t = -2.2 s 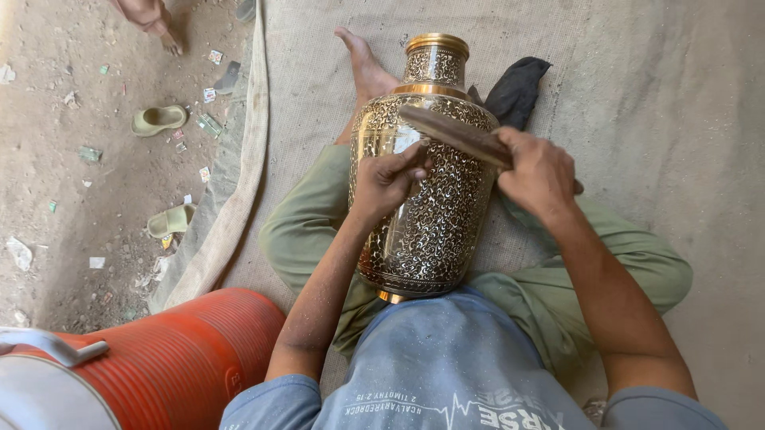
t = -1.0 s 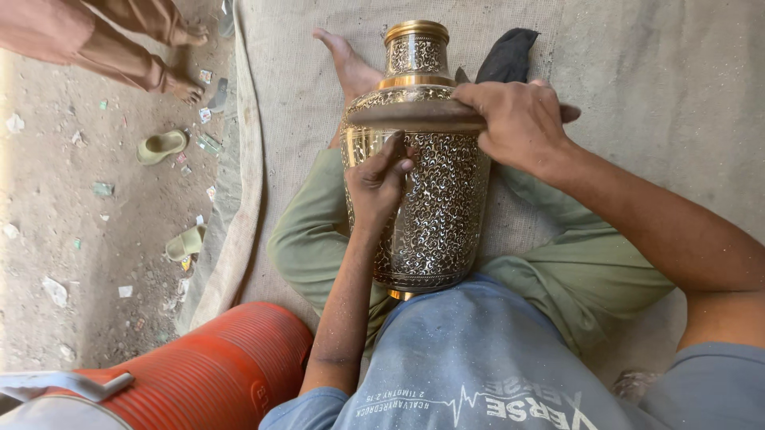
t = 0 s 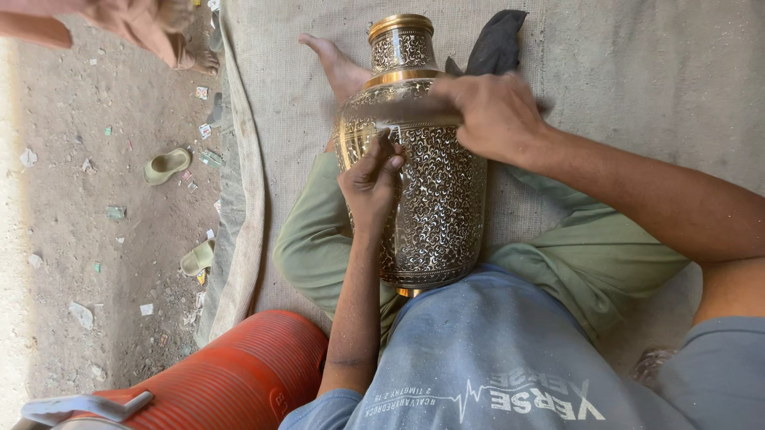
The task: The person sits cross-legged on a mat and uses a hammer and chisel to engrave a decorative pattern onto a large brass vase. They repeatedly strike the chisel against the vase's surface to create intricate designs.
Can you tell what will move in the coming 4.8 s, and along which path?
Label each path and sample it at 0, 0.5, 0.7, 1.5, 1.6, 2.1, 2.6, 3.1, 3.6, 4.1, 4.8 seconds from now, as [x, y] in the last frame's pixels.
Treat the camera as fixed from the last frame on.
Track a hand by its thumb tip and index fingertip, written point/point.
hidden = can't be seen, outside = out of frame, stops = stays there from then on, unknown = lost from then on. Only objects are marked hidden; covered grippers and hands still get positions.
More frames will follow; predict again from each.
wooden hammer stick: [440, 111] [437, 98] [436, 96] [425, 80] [440, 80] [416, 27] [418, 57] [416, 45] [414, 34] [419, 45] outside
small metal chisel: [390, 143] [398, 132] [397, 132] [402, 124] [382, 116] [389, 115] [383, 116] [381, 111] [384, 107] [380, 105] [370, 108]
left hand: [399, 155]/[391, 135] [406, 148]/[397, 125] [407, 145]/[401, 126] [415, 138]/[406, 115] [398, 129]/[381, 104] [404, 124]/[383, 103] [394, 124]/[378, 100] [398, 118]/[379, 96] [397, 115]/[387, 97] [389, 110]/[384, 91] [382, 112]/[361, 89]
right hand: [457, 117]/[435, 100] [463, 108]/[441, 91] [457, 106]/[438, 91] [443, 100]/[425, 80] [465, 94]/[448, 72] [442, 62]/[419, 28] [440, 46]/[422, 45] [436, 49]/[409, 36] [454, 41]/[419, 37] [449, 34]/[399, 27] [411, 16]/outside

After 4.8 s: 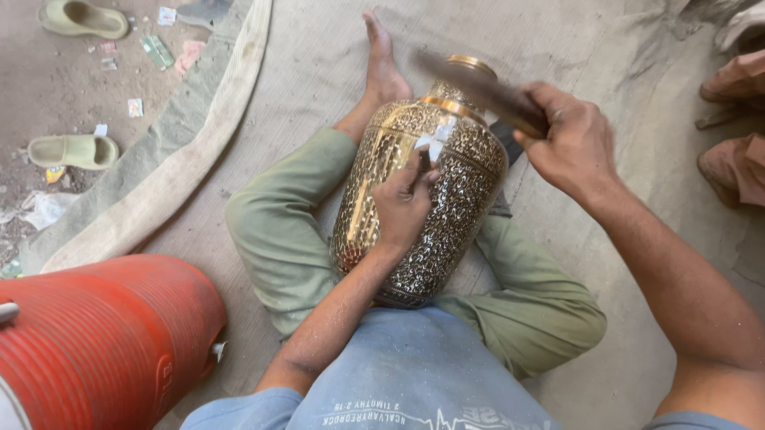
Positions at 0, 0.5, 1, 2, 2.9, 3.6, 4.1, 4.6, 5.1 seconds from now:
wooden hammer stick: [508, 104] [531, 138] [509, 160] [484, 135] [480, 132] [476, 121] [479, 140] [468, 128] [467, 89]
small metal chisel: [424, 161] [408, 157] [422, 164] [413, 158] [416, 155] [418, 156] [419, 156] [412, 156] [402, 150]
left hand: [430, 170]/[428, 143] [422, 158]/[412, 132] [428, 176]/[428, 149] [422, 165]/[427, 154] [418, 164]/[420, 138] [425, 168]/[420, 138] [422, 168]/[421, 137] [419, 165]/[406, 132] [410, 161]/[398, 130]
right hand: [514, 127]/[507, 99] [547, 151]/[536, 131] [509, 173]/[517, 154] [496, 131]/[481, 121] [491, 144]/[478, 122] [492, 147]/[482, 118] [498, 146]/[478, 127] [483, 131]/[465, 110] [474, 114]/[466, 89]

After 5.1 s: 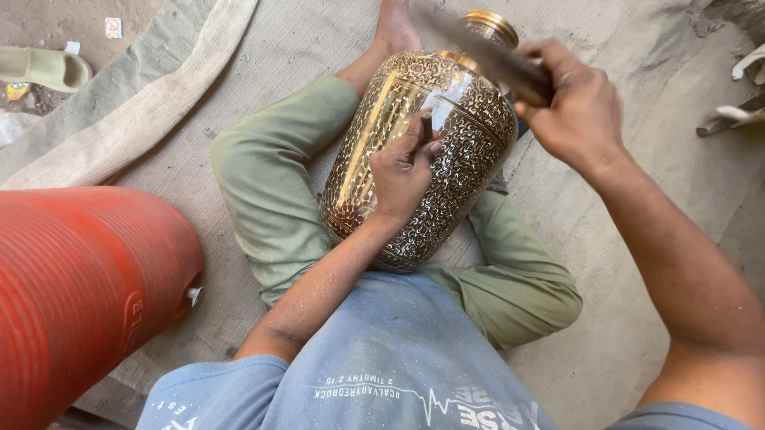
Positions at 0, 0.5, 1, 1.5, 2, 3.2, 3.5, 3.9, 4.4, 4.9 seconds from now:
wooden hammer stick: [512, 69] [518, 78] [488, 72] [501, 88] [487, 83] [478, 104] [471, 99] [505, 101] [496, 120] [491, 148]
small metal chisel: [427, 128] [419, 128] [414, 124] [410, 122] [411, 117] [406, 126] [407, 123] [406, 120] [375, 100] [398, 60]
left hand: [433, 140]/[426, 105] [425, 137]/[423, 110] [421, 131]/[417, 103] [417, 128]/[422, 106] [417, 123]/[422, 109] [414, 132]/[417, 117] [416, 133]/[412, 104] [414, 133]/[408, 100] [388, 120]/[377, 79] [405, 83]/[398, 33]
right hand: [514, 98]/[510, 69] [525, 85]/[509, 68] [514, 85]/[492, 62] [511, 93]/[487, 73] [506, 91]/[480, 62] [488, 105]/[470, 79] [487, 107]/[469, 81] [499, 109]/[491, 88] [483, 158]/[508, 135] [465, 182]/[496, 165]

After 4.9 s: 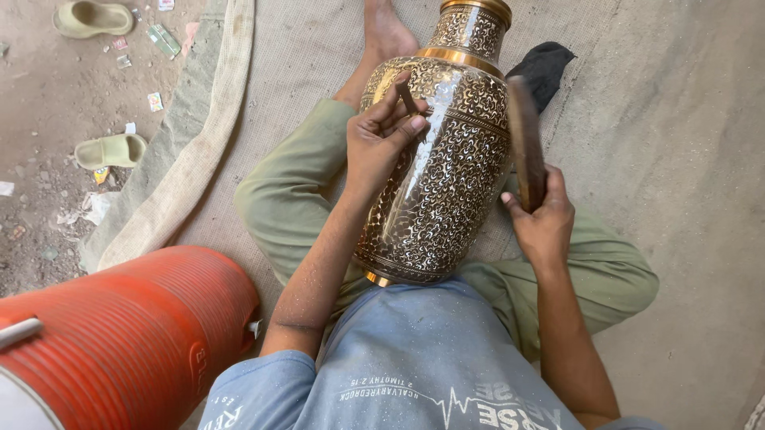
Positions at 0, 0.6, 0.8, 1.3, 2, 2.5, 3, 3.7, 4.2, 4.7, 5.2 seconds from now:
engraved brass vase: [436, 153] [436, 153] [436, 153] [436, 153] [436, 153] [436, 153] [436, 153] [436, 153] [436, 153] [436, 153] [442, 123]
wooden hammer stick: [527, 155] [503, 74] [479, 43] [445, 18] [465, 41] [459, 38] [448, 17] outside outside [512, 210] [489, 248]
small metal chisel: [408, 99] [396, 104] [395, 102] [393, 100] [394, 98] [391, 96] [387, 97] [388, 87] [386, 88] [307, 67] [337, 42]
left hand: [419, 120]/[403, 73] [406, 123]/[393, 82] [407, 118]/[396, 84] [404, 116]/[391, 77] [406, 114]/[397, 81] [403, 113]/[393, 78] [399, 113]/[388, 77] [401, 102]/[387, 67] [400, 104]/[386, 66] [314, 49]/[308, 35] [349, 25]/[365, 23]
right hand: [505, 196]/[536, 172] [517, 99]/[516, 64] [487, 59]/[466, 26] [476, 62]/[462, 35] [479, 68]/[464, 47] [482, 69]/[466, 54] [482, 73]/[464, 53] [451, 18]/outside [477, 45]/[450, 14] [484, 229]/[514, 215] [509, 123]/[474, 121]

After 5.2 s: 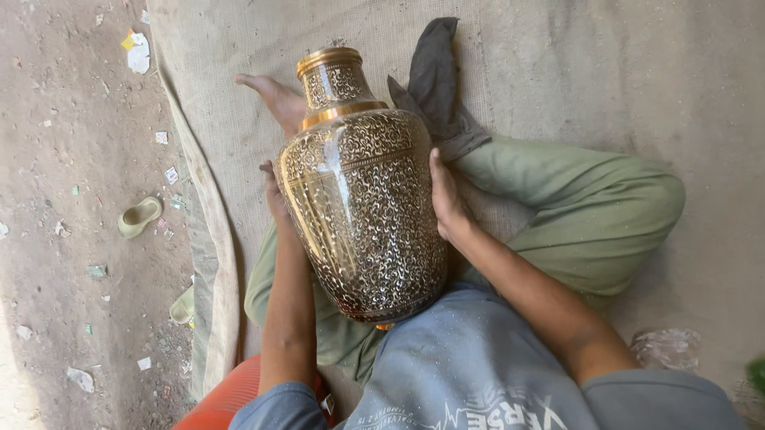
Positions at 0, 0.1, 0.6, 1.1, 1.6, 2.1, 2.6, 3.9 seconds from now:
engraved brass vase: [361, 197] [358, 189] [349, 181] [313, 185] stops
wooden hammer stick: [494, 260] [492, 272] [492, 272] [469, 233] [420, 147] [333, 95] [319, 118] [331, 107]
small metal chisel: [267, 168] [265, 168] [249, 174] [281, 195] [320, 156] [309, 153] [305, 156] [302, 154]
left hand: [267, 152]/[279, 140] [265, 153]/[278, 139] [253, 168]/[242, 155] [300, 203]/[274, 181] [337, 165]/[311, 141] [326, 159]/[295, 139] [322, 161]/[288, 142] [317, 162]/[290, 141]
right hand: [437, 143]/[419, 149] [434, 145]/[418, 148] [451, 146]/[432, 153] [460, 238]/[473, 227] [440, 164]/[442, 128] [397, 99]/[386, 81] [379, 111]/[369, 91] [372, 112]/[376, 98]

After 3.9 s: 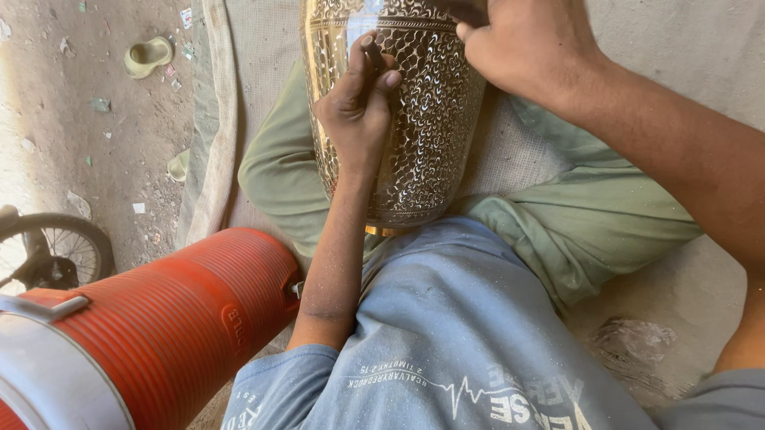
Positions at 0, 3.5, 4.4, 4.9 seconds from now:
wooden hammer stick: [469, 10] [456, 43] [477, 47] [487, 49]
small metal chisel: [375, 57] [377, 79] [374, 72] [377, 78]
left hand: [388, 73]/[369, 37] [387, 88]/[368, 50] [386, 87]/[369, 48] [390, 93]/[373, 56]
right hand: [476, 31]/[487, 13] [484, 56]/[488, 46] unknown

